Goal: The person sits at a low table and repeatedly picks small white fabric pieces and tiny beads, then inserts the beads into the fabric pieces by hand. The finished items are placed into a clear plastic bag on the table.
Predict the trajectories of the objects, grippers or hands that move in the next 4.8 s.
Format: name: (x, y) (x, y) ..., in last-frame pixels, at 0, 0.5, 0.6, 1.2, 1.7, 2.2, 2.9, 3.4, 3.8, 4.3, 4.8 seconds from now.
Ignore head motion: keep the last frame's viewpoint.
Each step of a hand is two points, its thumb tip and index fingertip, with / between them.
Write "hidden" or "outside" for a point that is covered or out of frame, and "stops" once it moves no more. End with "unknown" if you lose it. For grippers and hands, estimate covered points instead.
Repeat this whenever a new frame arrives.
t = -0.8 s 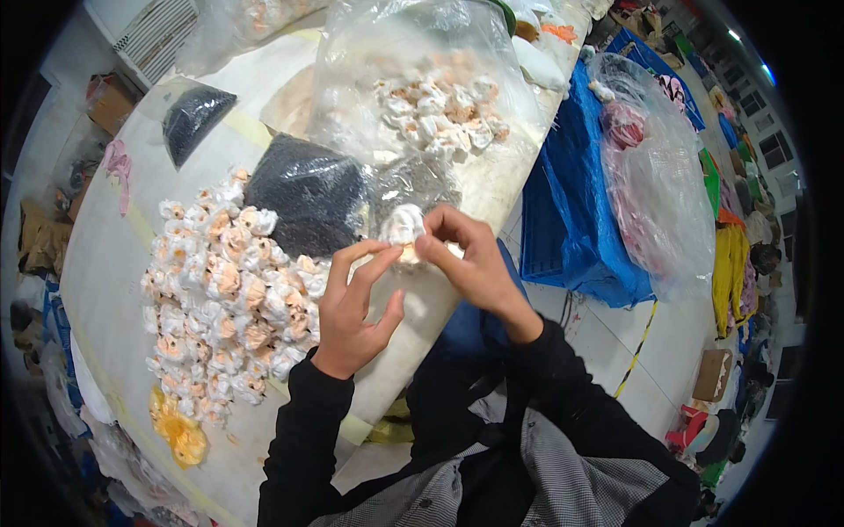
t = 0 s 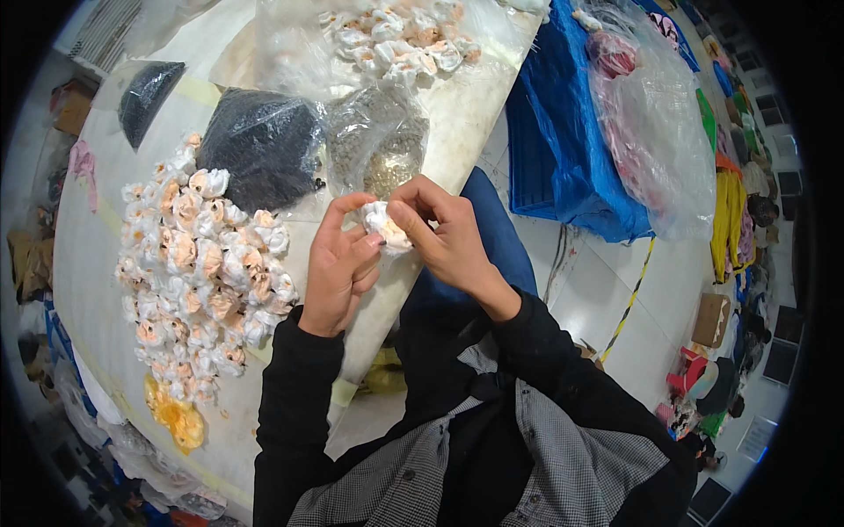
small white and peach fabric piece: (384, 224) (372, 217) (365, 217) (368, 227) (366, 242) (360, 234) (354, 232) (359, 235) (365, 240) (367, 243) (351, 214)
left hand: (376, 235)/(369, 196) (387, 243)/(388, 214) (381, 238)/(377, 210) (383, 241)/(383, 211) (377, 241)/(372, 235) (366, 232)/(362, 230) (364, 230)/(360, 226) (371, 233)/(365, 225) (372, 237)/(369, 227) (375, 240)/(372, 228) (357, 222)/(345, 205)
right hand: (390, 208)/(394, 211) (404, 202)/(416, 196) (395, 220)/(409, 211) (388, 226)/(396, 224) (385, 225)/(392, 223) (374, 174)/(379, 168) (373, 217)/(374, 223) (374, 225)/(380, 218) (379, 232)/(388, 224) (379, 233)/(388, 225) (376, 217)/(382, 211)

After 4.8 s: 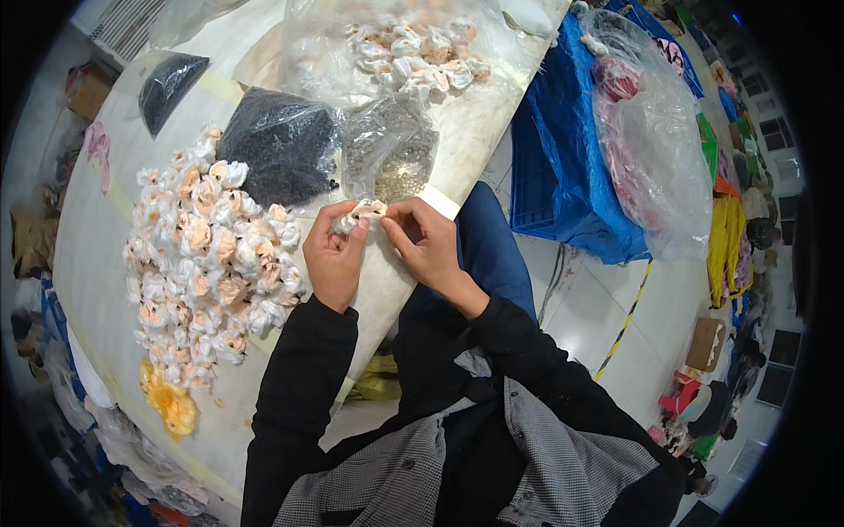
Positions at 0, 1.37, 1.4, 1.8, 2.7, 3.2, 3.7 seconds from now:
small white and peach fabric piece: (361, 215) (375, 240) (377, 242) (375, 250) (364, 241) stops
left hand: (367, 223)/(356, 207) (383, 227)/(376, 220) (385, 230)/(378, 224) (387, 242)/(380, 239) (370, 231)/(365, 232) stops
right hand: (384, 220)/(390, 214) (386, 229)/(390, 225) (387, 228)/(391, 224) (386, 228)/(391, 225) (381, 185)/(386, 181) (386, 219)/(390, 214) (385, 219)/(389, 213)

